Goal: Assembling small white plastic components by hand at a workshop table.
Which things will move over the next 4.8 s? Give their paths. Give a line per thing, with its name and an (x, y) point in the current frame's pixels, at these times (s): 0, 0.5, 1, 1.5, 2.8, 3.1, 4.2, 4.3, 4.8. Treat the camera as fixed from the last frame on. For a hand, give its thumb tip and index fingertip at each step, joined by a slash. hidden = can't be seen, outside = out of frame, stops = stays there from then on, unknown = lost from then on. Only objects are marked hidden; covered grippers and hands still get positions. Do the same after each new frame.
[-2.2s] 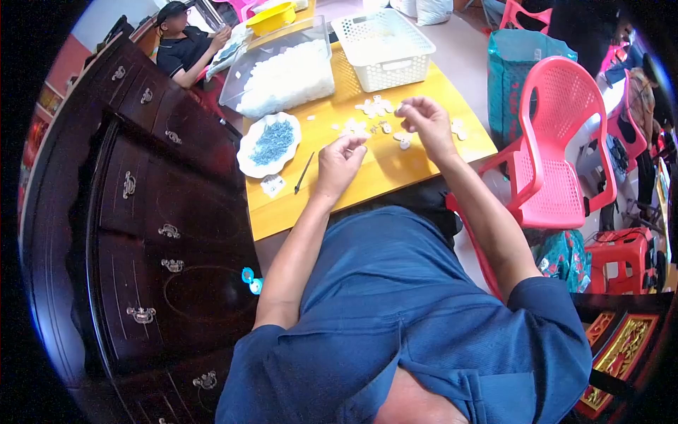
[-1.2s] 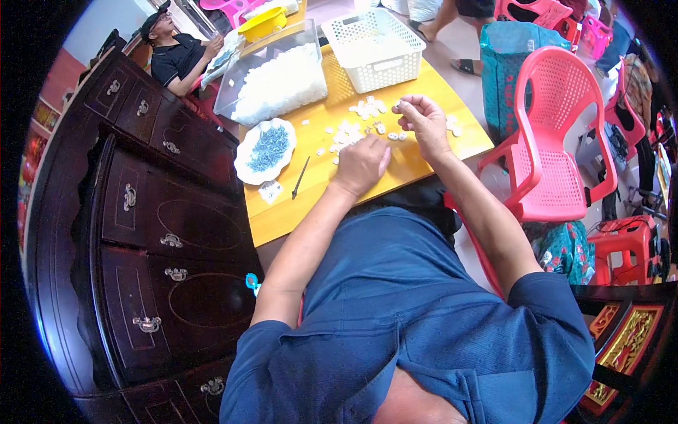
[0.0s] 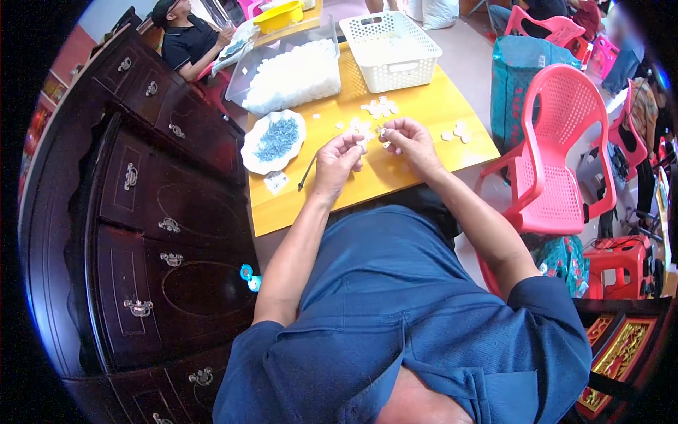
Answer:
white plastic shell with metal insert: (382, 132) (375, 140) stops
right hand: (387, 131)/(385, 130) (379, 139)/(378, 137) (377, 142)/(376, 139) stops

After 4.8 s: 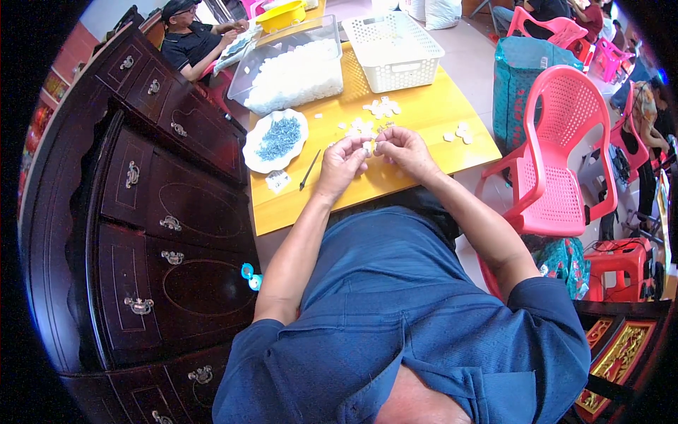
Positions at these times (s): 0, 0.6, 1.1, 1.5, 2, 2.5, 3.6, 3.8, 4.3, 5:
white plastic shell with metal insert: (374, 145) (376, 146) (367, 149) (368, 149) (362, 147) (371, 148) (366, 152) (365, 152) (411, 135) (432, 127)
left hand: (368, 150)/(371, 140) (372, 151)/(376, 143) (359, 154)/(366, 144) (361, 154)/(361, 148) (364, 155)/(360, 141) (374, 153)/(371, 140) (370, 157)/(367, 143) (368, 157)/(368, 143) (366, 153)/(365, 146) (384, 140)/(383, 136)
right hand: (378, 146)/(377, 143) (377, 147)/(376, 146) (365, 151)/(365, 148) (361, 151)/(362, 154) (360, 146)/(360, 152) (375, 141)/(376, 154) (369, 146)/(371, 158) (370, 146)/(370, 158) (413, 126)/(417, 134) (437, 121)/(442, 122)

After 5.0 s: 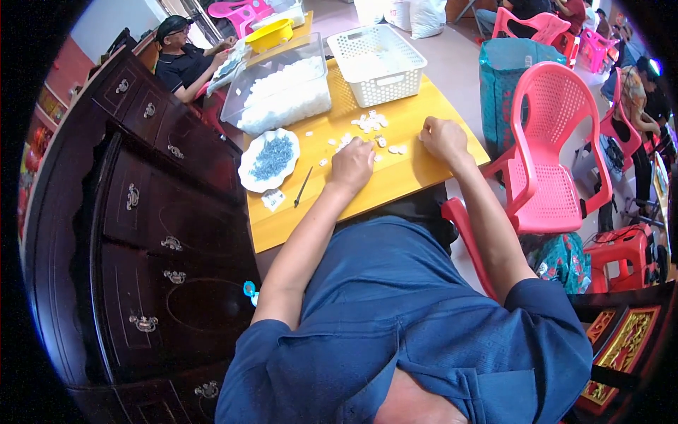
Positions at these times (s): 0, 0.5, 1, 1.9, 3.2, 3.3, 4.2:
white plastic shell with metal insert: hidden hidden hidden hidden (365, 156) (359, 161) (357, 174)
left hand: (374, 153)/(373, 149) (368, 177)/(368, 171) (382, 211)/(379, 195) (381, 207)/(382, 202) (347, 175)/(347, 177) (348, 173)/(349, 174) (353, 174)/(350, 166)
right hand: (424, 130)/(430, 131) (380, 155)/(381, 154) (380, 158)/(387, 159) (371, 158)/(374, 154) (369, 154)/(365, 150) (365, 163)/(360, 158) (362, 173)/(365, 164)

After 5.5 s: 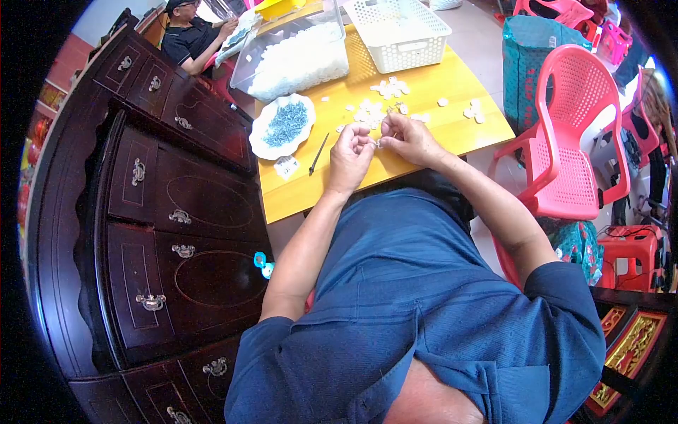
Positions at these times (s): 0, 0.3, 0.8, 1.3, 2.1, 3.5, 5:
white plastic shell with metal insert: (378, 143) (379, 143) (397, 125) (428, 91) (410, 103) (390, 133) (381, 135)
small white plastic cap: hidden hidden hidden (398, 112) (383, 114) (379, 132) (378, 136)
left hand: (372, 144)/(368, 134) (373, 144)/(368, 134) (373, 141)/(368, 128) (401, 126)/(401, 115) (393, 125)/(387, 120) (382, 137)/(381, 126) (387, 143)/(383, 124)
right hand: (383, 142)/(387, 133) (381, 141)/(386, 134) (398, 122)/(403, 117) (431, 89)/(435, 85) (412, 101)/(412, 93) (392, 131)/(394, 125) (386, 131)/(385, 135)

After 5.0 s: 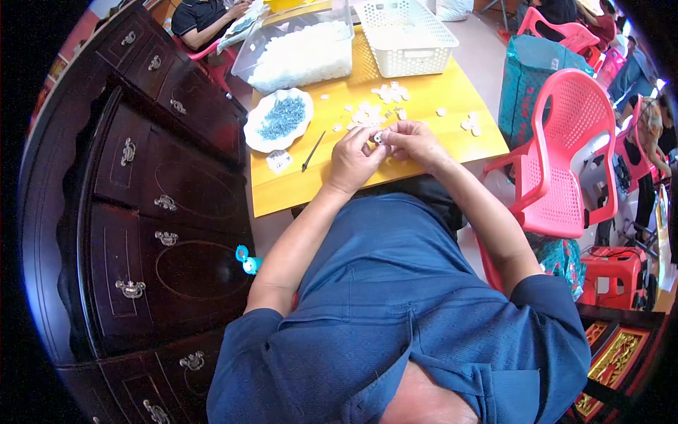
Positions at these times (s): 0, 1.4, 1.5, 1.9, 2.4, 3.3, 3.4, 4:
white plastic shell with metal insert: (378, 138) (379, 138) (381, 138) (438, 118) (440, 113) hidden hidden hidden
left hand: (383, 147)/(382, 127) (382, 144)/(381, 136) (385, 144)/(383, 134) (348, 136)/(345, 135) (351, 141)/(346, 144) stops
right hand: (383, 135)/(382, 139) (384, 135)/(384, 145) (386, 134)/(386, 144) (439, 113)/(443, 117) (444, 113)/(451, 114) (397, 113)/(394, 114) (396, 113)/(393, 114) (404, 111)/(405, 112)

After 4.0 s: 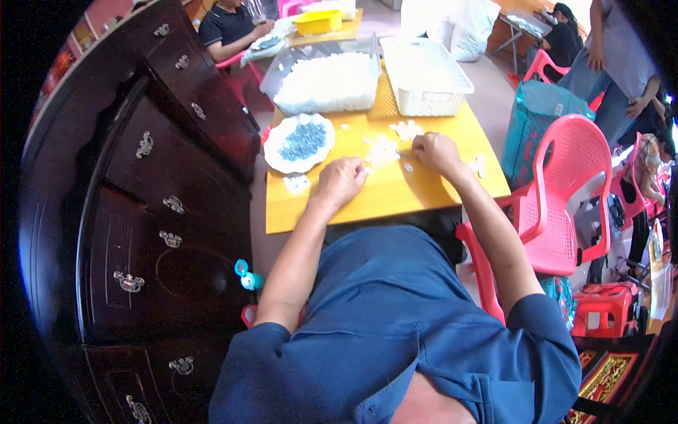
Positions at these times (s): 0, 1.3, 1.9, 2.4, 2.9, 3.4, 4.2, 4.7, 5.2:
small white plastic shell: hidden hidden hidden hidden hidden hidden (391, 162) (396, 175) (395, 181)
left hand: (365, 170)/(359, 172) (363, 170)/(358, 171) (368, 165)/(366, 164) (386, 167)/(386, 160) (367, 155)/(367, 155) (364, 156)/(363, 157) (368, 158)/(367, 158) (386, 173)/(387, 169) (386, 174)/(387, 172)
right hand: (418, 149)/(419, 150) (409, 157)/(412, 152) (412, 145)/(413, 144) (390, 161)/(392, 157) (395, 159)/(392, 157) (395, 168)/(392, 167) (395, 158)/(398, 156) (399, 176)/(398, 172) (396, 183)/(398, 181)

